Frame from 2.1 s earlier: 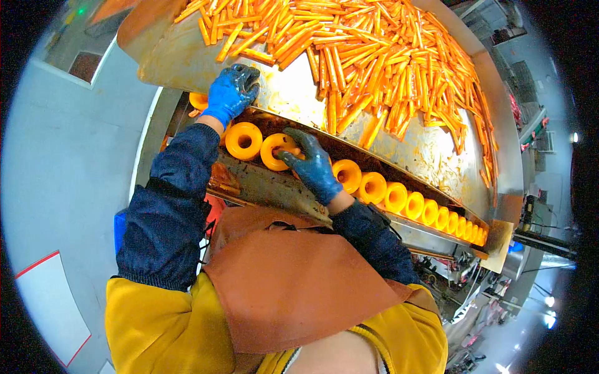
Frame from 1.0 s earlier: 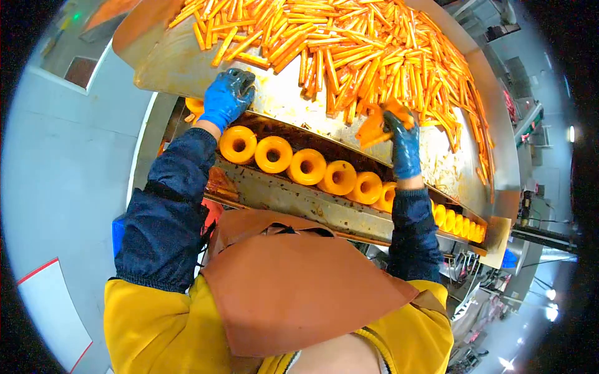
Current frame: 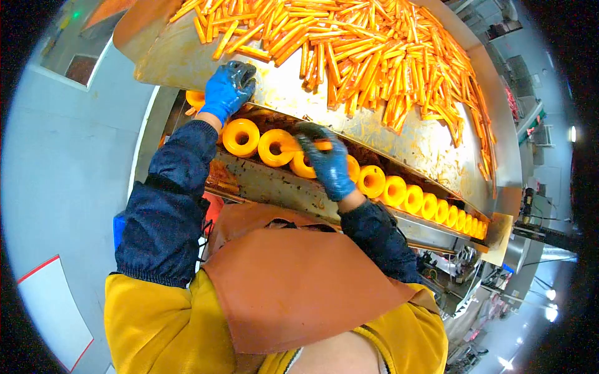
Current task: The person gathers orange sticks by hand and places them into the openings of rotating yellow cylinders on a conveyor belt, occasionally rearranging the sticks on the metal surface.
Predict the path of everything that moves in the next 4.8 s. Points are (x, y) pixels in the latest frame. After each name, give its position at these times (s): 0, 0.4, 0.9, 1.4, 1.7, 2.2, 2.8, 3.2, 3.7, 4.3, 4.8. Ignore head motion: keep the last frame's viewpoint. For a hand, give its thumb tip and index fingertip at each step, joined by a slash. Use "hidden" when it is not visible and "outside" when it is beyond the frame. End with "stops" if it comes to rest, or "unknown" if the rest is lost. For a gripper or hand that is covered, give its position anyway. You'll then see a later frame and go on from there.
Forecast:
handful of orange sticks: hidden (399, 110) (406, 127) (334, 142) (342, 140) (297, 169) (331, 131) (350, 143) (331, 124) hidden hidden
left hand: (252, 80)/(251, 71) (252, 79)/(253, 68) (251, 79)/(253, 68) (251, 81)/(251, 70) (252, 79)/(251, 70) (251, 80)/(250, 69) (252, 81)/(252, 71) (252, 80)/(252, 70) (253, 80)/(251, 70) (252, 80)/(251, 69) (275, 75)/(272, 60)
right hand: (300, 142)/(302, 130) (401, 103)/(415, 106) (402, 126)/(401, 122) (323, 146)/(326, 136) (321, 150)/(325, 138) (309, 162)/(296, 148) (323, 143)/(326, 124) (331, 144)/(329, 140) (311, 131)/(310, 123) (364, 93)/(354, 72) (373, 100)/(364, 83)

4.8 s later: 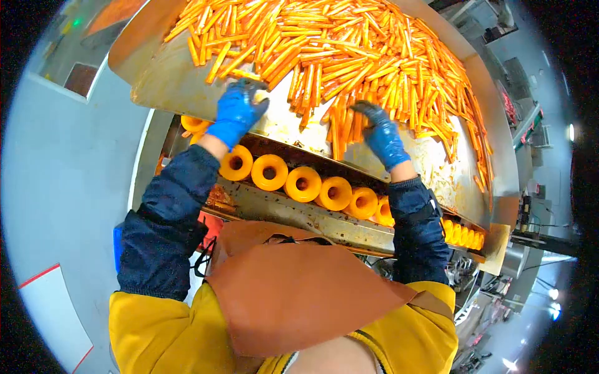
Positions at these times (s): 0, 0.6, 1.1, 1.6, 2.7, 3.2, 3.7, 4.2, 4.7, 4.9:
handful of orange sticks: (304, 93) (293, 104) (295, 107) (278, 102) (289, 149) (255, 158) (240, 162) (261, 162) (232, 162) (218, 167)
handful of orange sticks: hidden (389, 144) (363, 123) (375, 122) (363, 195) (352, 186) (334, 188) (360, 188) (315, 171) (306, 164)
left hand: (266, 101)/(263, 86) (301, 103)/(299, 100) (289, 111)/(279, 100) (287, 113)/(287, 107) (292, 183)/(292, 171) (270, 165)/(269, 159) (262, 167)/(261, 156) (263, 177)/(261, 176) (238, 178)/(239, 168) (227, 182)/(230, 170)
right hand: (364, 125)/(355, 108) (385, 134)/(387, 131) (372, 130)/(373, 117) (378, 139)/(385, 123) (352, 202)/(357, 191) (337, 184)/(338, 174) (327, 193)/(332, 181) (350, 194)/(352, 183) (305, 177)/(301, 172) (286, 166)/(289, 163)

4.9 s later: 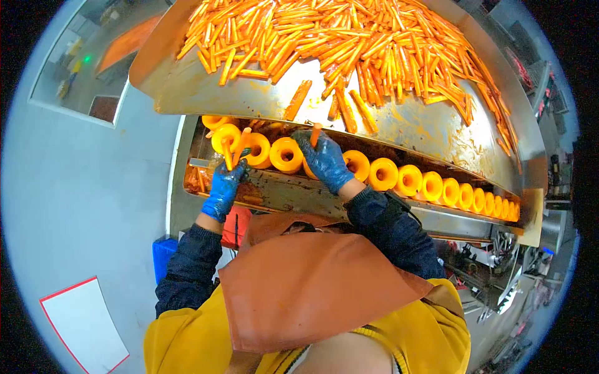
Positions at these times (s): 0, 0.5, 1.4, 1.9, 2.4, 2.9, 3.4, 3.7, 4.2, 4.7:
handful of orange sticks: (235, 150) (239, 158) (226, 124) hidden hidden hidden hidden hidden hidden hidden
handful of orange sticks: hidden (353, 111) (353, 111) (342, 104) (378, 108) (377, 98) (406, 111) (347, 143) (305, 147) (316, 143)
handful of orange sticks: hidden hidden hidden hidden hidden (328, 83) (243, 91) (235, 113) (230, 143) (219, 155)
left hand: (245, 163)/(247, 154) (244, 175)/(245, 167) (240, 135)/(242, 126) (253, 111)/(254, 103) (319, 79)/(309, 71) (320, 89)/(316, 85) (248, 81)/(256, 83) (237, 107)/(244, 103) (235, 138)/(240, 134) (221, 150)/(229, 144)
right hand: (295, 139)/(300, 138) (265, 164)/(267, 140) (268, 156)/(272, 144) (330, 109)/(341, 102) (374, 109)/(380, 100) (378, 115)/(385, 105) (395, 106)/(402, 105) (341, 134)/(341, 129) (301, 145)/(307, 147) (307, 138)/(308, 139)

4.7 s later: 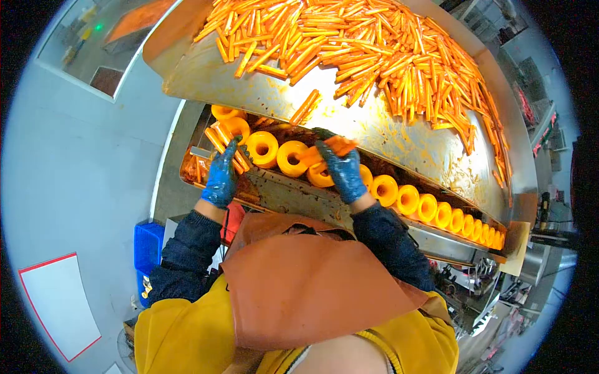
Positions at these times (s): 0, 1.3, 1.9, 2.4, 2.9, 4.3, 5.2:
handful of orange sticks: (328, 152) (310, 159) hidden hidden hidden hidden hidden
handful of orange sticks: (227, 149) (257, 136) hidden hidden hidden hidden hidden
orange stick: (305, 108) (305, 108) (342, 111) hidden hidden hidden hidden
orange stick: hidden (285, 188) (285, 188) (266, 179) (248, 169) hidden hidden
handful of orange sticks: hidden hidden hidden (344, 105) (385, 120) (266, 138) (298, 157)
left hand: (231, 144)/(239, 139) (271, 145)/(273, 133) (267, 175)/(269, 161) (283, 202)/(287, 198) (248, 171)/(248, 164) (254, 147)/(250, 129) (258, 148)/(258, 141)
right hand: (321, 146)/(321, 147) (306, 151)/(312, 144) (333, 110)/(330, 105) (357, 99)/(349, 90) (376, 113)/(378, 110) (262, 148)/(267, 131) (298, 159)/(295, 151)

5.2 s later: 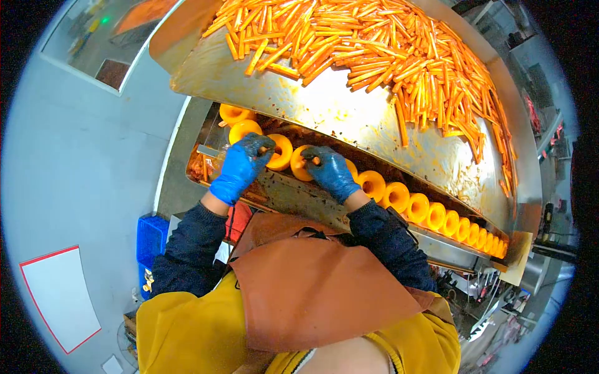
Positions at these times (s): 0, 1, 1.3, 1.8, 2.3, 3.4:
pile of orange sticks: (384, 60) (384, 60) (384, 60) (393, 50) (391, 63) (395, 98)
left hand: (268, 151)/(269, 143) (289, 163)/(290, 152) (294, 124)/(291, 105) (294, 21)/(282, 8) (384, 47)/(379, 32) (363, 118)/(363, 98)
right hand: (308, 163)/(305, 154) (357, 171)/(359, 160) (403, 168)/(402, 159) (488, 114)/(484, 113) (418, 68)/(421, 59) (447, 151)/(453, 147)

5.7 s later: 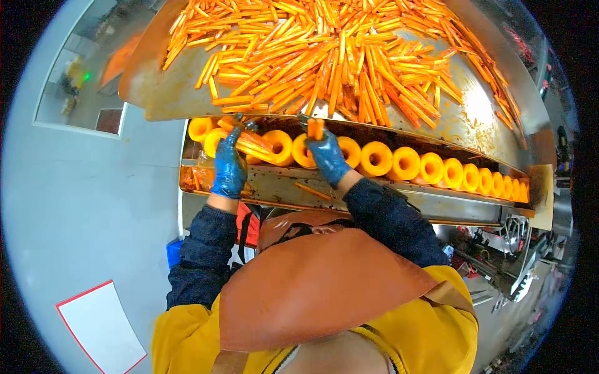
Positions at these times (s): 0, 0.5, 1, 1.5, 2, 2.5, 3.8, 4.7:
handful of orange sticks: (315, 130) (367, 146) (342, 169) hidden hidden hidden hidden hidden
orange stick: (313, 192) (313, 192) (313, 192) (299, 197) (255, 135) (237, 140) hidden hidden
handful of orange sticks: hidden hidden hidden hidden hidden hidden (228, 116) (247, 145)
handful of orange sticks: hidden hidden hidden hidden hidden hidden (307, 115) (348, 134)
left hand: (240, 138)/(242, 128) (242, 132)/(243, 119) (241, 134)/(234, 116) (241, 155)/(239, 145) (212, 167)/(208, 157) (208, 128)/(206, 117) (218, 107)/(222, 97) (241, 136)/(232, 112)
right hand: (306, 142)/(305, 130) (349, 142)/(348, 135) (330, 168)/(328, 167) (300, 195)/(299, 188) (256, 142)/(256, 130) (236, 143)/(241, 134) (302, 119)/(298, 113) (334, 139)/(333, 133)

